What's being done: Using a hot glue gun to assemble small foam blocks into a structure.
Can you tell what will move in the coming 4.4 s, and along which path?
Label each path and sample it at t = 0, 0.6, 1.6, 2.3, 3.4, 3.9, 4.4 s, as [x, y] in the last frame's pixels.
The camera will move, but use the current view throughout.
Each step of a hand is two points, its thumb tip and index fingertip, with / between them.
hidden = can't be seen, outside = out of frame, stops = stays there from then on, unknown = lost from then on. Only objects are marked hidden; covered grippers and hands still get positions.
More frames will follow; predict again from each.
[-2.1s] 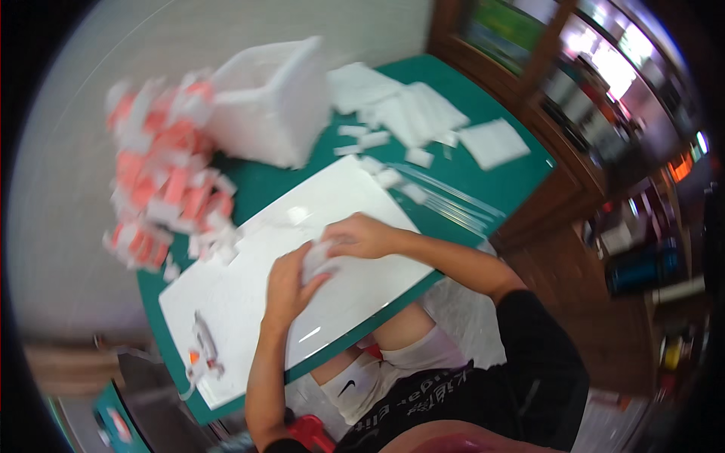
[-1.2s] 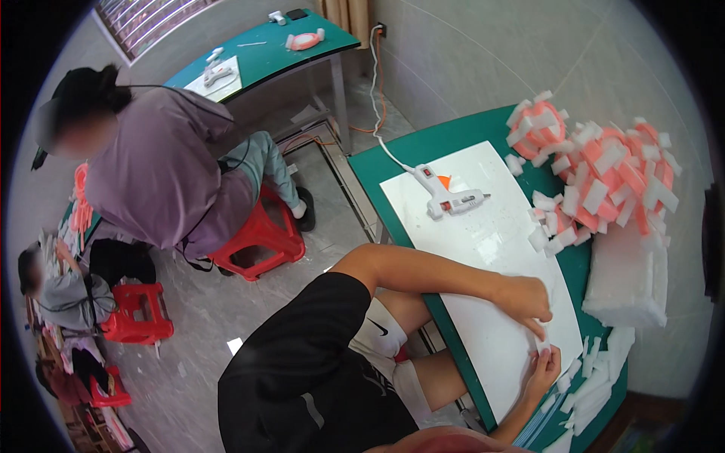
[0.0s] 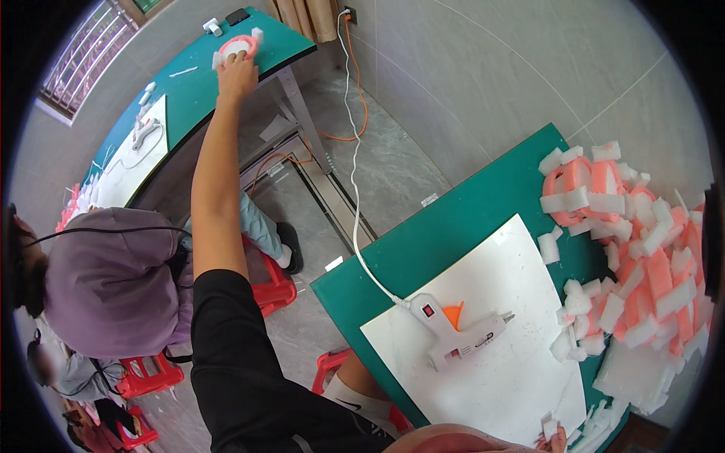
white hot glue gun: [462, 337] [462, 337] [462, 337] [460, 363] [450, 430] [484, 407] [483, 410]
pink foam ring with white base: [237, 49] [470, 174] [503, 416] [513, 424] [507, 429] [501, 433] [504, 424]
small white foam block: [549, 427] [542, 410] [537, 436] [548, 440] stops
left hand: [253, 69]/[249, 56] [406, 253]/[430, 249] [390, 314]/[443, 310] [426, 358]/[456, 355] [423, 421]/[449, 422] [465, 415]/[495, 394] [466, 412]/[492, 398]
right hand: [560, 431]/[550, 425] [545, 421]/[548, 412] [523, 435]/[539, 416] [509, 435]/[540, 418] [499, 439]/[532, 427] [489, 443]/[527, 426] [495, 437]/[517, 424]

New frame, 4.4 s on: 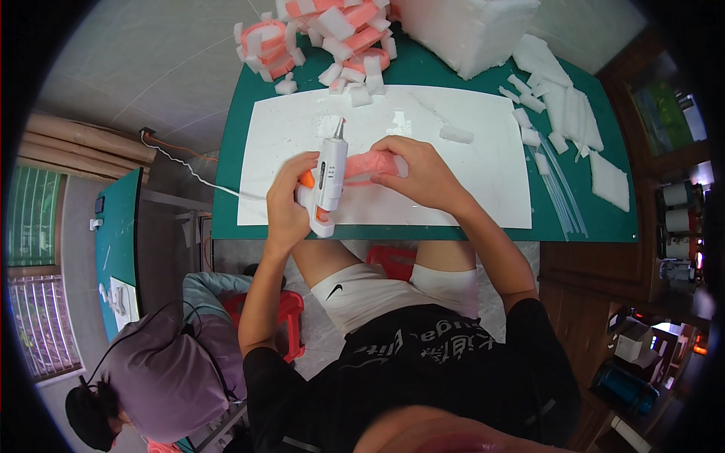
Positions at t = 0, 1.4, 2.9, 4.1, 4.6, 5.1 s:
white hot glue gun: [330, 177] [322, 210] [334, 166] [293, 146] [277, 159] [355, 193]
pink foam ring with white base: [369, 166] [370, 164] [362, 164] [353, 143] [407, 130] [391, 151]
small white foam block: [457, 134] [457, 134] [386, 161] [387, 119] [374, 110] [350, 155]
left hand: [331, 192]/[312, 164] [301, 218]/[300, 189] [340, 182]/[325, 162] [325, 163]/[312, 150] [307, 173]/[298, 160] [340, 208]/[339, 187]
right hand: [378, 179]/[377, 154] [384, 175]/[386, 152] [383, 172]/[383, 146] [369, 174]/[371, 149] [422, 134]/[432, 110] [405, 160]/[409, 138]

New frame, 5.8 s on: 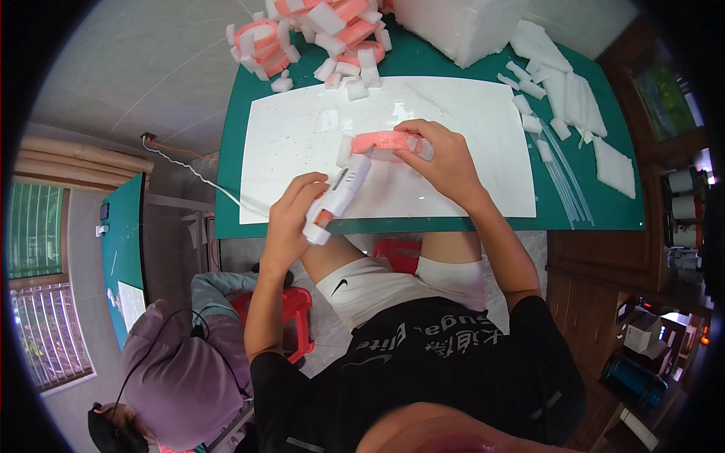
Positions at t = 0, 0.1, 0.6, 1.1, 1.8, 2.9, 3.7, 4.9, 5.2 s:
white hot glue gun: [339, 195] [321, 189] [289, 155] stops
pink foam ring with white base: [384, 144] [386, 143] [384, 145] [379, 145] [390, 143] [391, 146] [378, 153] [378, 145] [390, 169]
small white foam block: [344, 151] [345, 151] [346, 152] [341, 151] hidden hidden [366, 168] [335, 158] [353, 202]
small white foam block: [325, 69] [325, 69] [325, 69] [326, 67] [379, 139] [378, 133] [355, 146] [364, 108] [357, 147]
left hand: [326, 208]/[324, 187] [312, 206]/[306, 182] [273, 186]/[273, 161] [324, 82]/[325, 63] [368, 150]/[360, 127] [364, 153]/[364, 133] [342, 128]/[341, 116] [321, 114]/[337, 120] [322, 142]/[345, 145]
right hand: [399, 152]/[402, 130] [399, 152]/[402, 129] [403, 156]/[400, 128] [403, 156]/[397, 131] [396, 155]/[394, 131] [402, 162]/[392, 131] [403, 167]/[393, 146] [417, 140]/[399, 125] [419, 133]/[400, 131]

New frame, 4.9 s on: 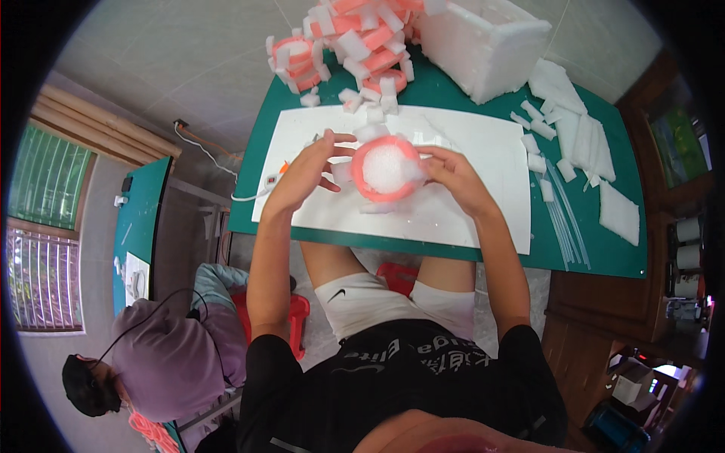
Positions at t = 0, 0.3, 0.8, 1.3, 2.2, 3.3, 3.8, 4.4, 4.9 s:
pink foam ring with white base: [384, 168] [393, 192] [372, 189] [249, 51] [280, 39] [283, 46] stops
small white foam block: [343, 174] [355, 217] [338, 217] hidden hidden hidden hidden hidden hidden
small white foam block: [370, 133] [362, 167] [336, 165] hidden hidden hidden hidden hidden hidden
small white foam block: [547, 190] [547, 190] [547, 190] [547, 190] [547, 190] [547, 190] [547, 190] [569, 165] [507, 167]
left hand: [335, 133]/[351, 141] [334, 159]/[357, 165] [338, 194]/[340, 172] [236, 58]/[232, 61] [271, 37]/[246, 39] [346, 208]/[350, 200] [347, 211]/[352, 204] [343, 211]/[348, 205] [350, 209]/[353, 203]
right hand: [419, 167]/[406, 152] [422, 161]/[406, 158] [448, 163]/[428, 161] [468, 203]/[462, 194] [468, 205]/[460, 201] [458, 214]/[456, 206] [546, 202]/[556, 189] [569, 185]/[576, 185] [500, 171]/[503, 160]

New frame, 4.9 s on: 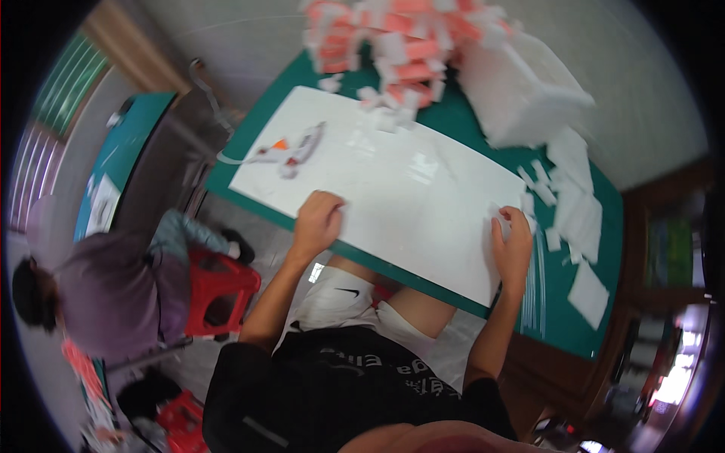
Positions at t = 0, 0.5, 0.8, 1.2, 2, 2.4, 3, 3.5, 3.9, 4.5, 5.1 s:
small white foam block: [502, 221] [492, 220] [490, 214] [484, 233] [492, 248] [466, 206] [437, 141] [432, 155] stops
left hand: [333, 210]/[338, 205] [340, 208]/[343, 203] [343, 201]/[346, 198] [346, 195]/[351, 192] [343, 194]/[347, 189] [390, 191]/[409, 170] [431, 133]/[434, 130] [417, 155]/[432, 147] [422, 158]/[430, 147] [421, 152]/[420, 149] [420, 151]/[420, 145]
right hand: [493, 221]/[500, 211] [499, 219]/[496, 209] [507, 213]/[507, 203] [488, 233]/[494, 220] [491, 241]/[497, 235] [473, 199]/[486, 188] [442, 145]/[442, 138] [437, 162]/[435, 150] [435, 162]/[433, 159] [434, 167]/[433, 160] [441, 163]/[441, 156]

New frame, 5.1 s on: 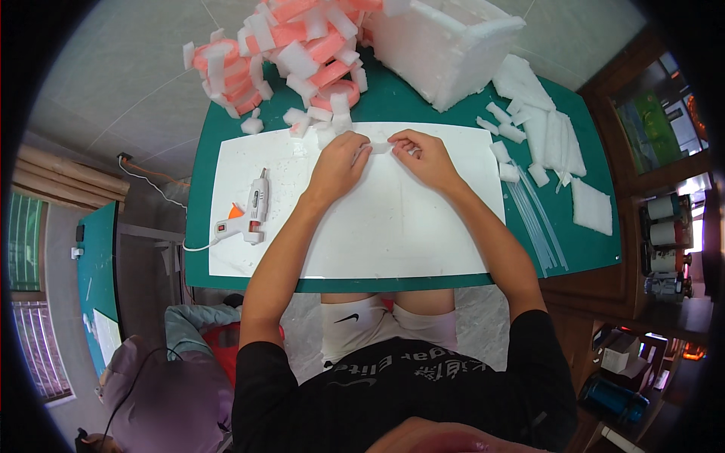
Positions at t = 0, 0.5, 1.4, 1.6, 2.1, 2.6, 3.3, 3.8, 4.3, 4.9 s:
right hand: [396, 151]/[393, 143] [417, 144]/[412, 143] [418, 163]/[412, 160] [420, 162]/[414, 161] [419, 171]/[416, 162] [419, 170]/[422, 164] [416, 172]/[416, 165] [416, 171]/[419, 166] [414, 169]/[411, 167] [415, 169]/[410, 169]

